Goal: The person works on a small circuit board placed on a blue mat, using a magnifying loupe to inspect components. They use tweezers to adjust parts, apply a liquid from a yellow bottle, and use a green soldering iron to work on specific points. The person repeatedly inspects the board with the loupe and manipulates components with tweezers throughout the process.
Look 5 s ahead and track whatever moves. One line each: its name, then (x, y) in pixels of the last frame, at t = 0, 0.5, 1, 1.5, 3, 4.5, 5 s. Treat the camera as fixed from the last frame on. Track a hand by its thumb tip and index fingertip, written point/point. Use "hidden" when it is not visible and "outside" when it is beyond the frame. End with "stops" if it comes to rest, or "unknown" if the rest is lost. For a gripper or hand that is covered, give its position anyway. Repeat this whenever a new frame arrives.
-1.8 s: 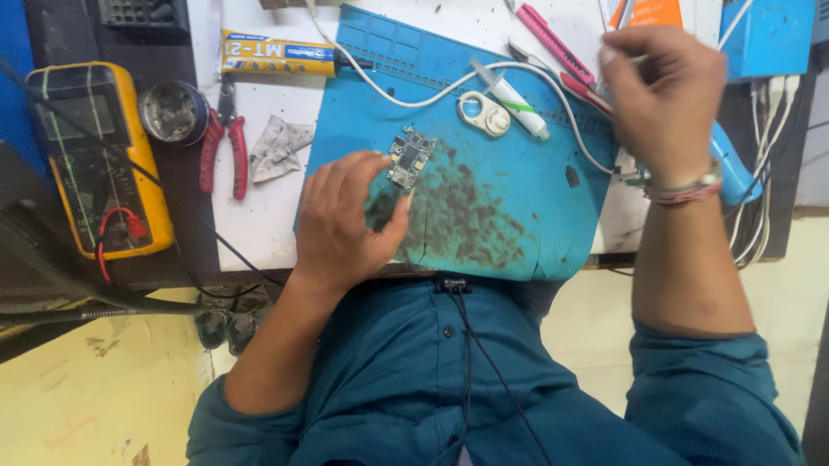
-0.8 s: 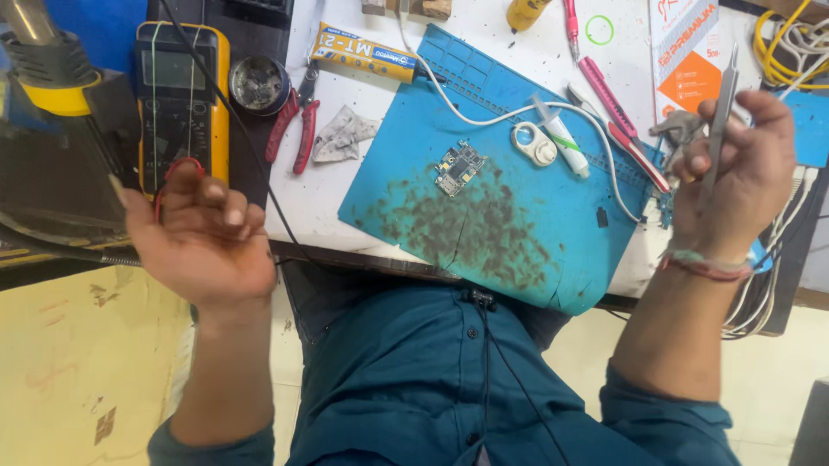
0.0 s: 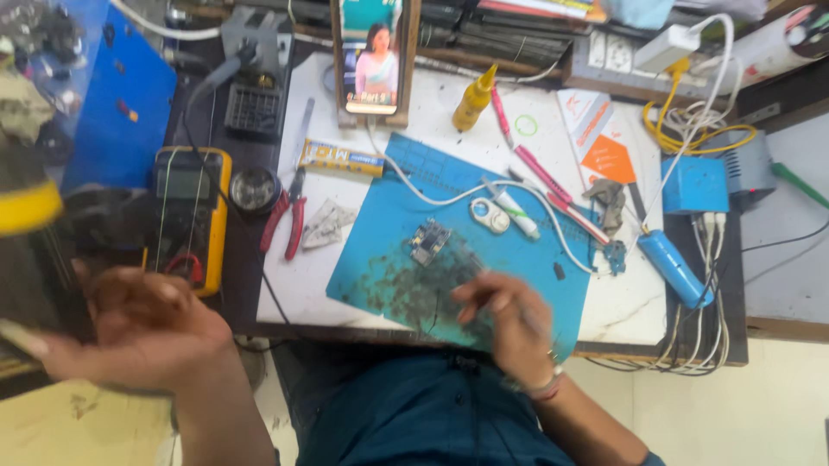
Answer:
metal tweezers: (508, 298) (467, 285) (518, 289) (500, 266) (494, 275) (506, 225) (491, 266)
black and yellow hot air gun: (23, 210) (237, 280) (342, 266) (366, 271) (70, 219) hidden hidden
left hand: (30, 347)/(76, 263) (241, 216)/(222, 195) (376, 261)/(360, 265) (310, 276)/(314, 291) (30, 306)/(94, 288) (429, 274)/(410, 233) (426, 269)/(413, 231)
right hand: (498, 297)/(478, 277) (441, 297)/(445, 274) (495, 280)/(497, 255) (484, 270)/(481, 242) (490, 277)/(478, 251) (491, 222)/(497, 197) (466, 260)/(467, 248)

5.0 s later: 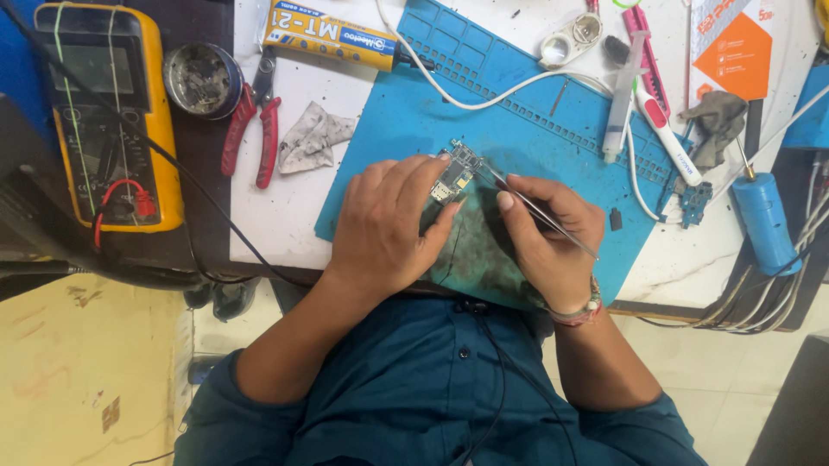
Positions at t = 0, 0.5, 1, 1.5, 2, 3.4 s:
left hand: (452, 209)/(442, 159) (451, 208)/(444, 177) stops
right hand: (505, 198)/(510, 181) (515, 192)/(519, 185) stops

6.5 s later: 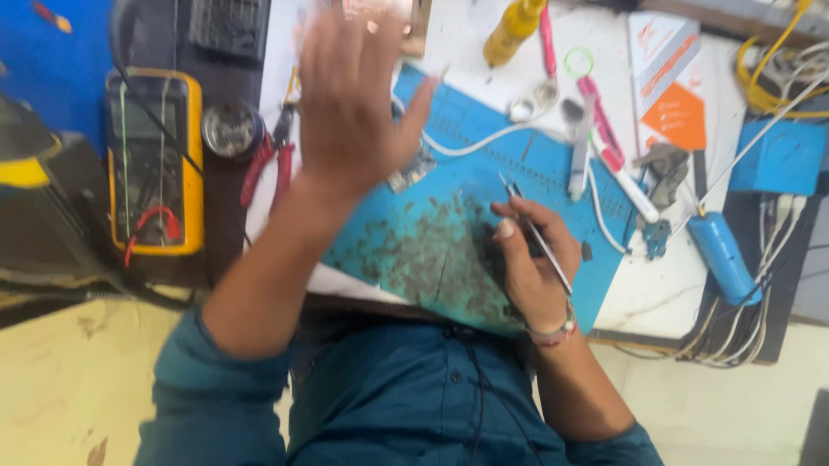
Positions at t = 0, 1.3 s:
left hand: (427, 82)/(401, 36) (450, 238)/(445, 217)
right hand: (505, 226)/(514, 202) outside

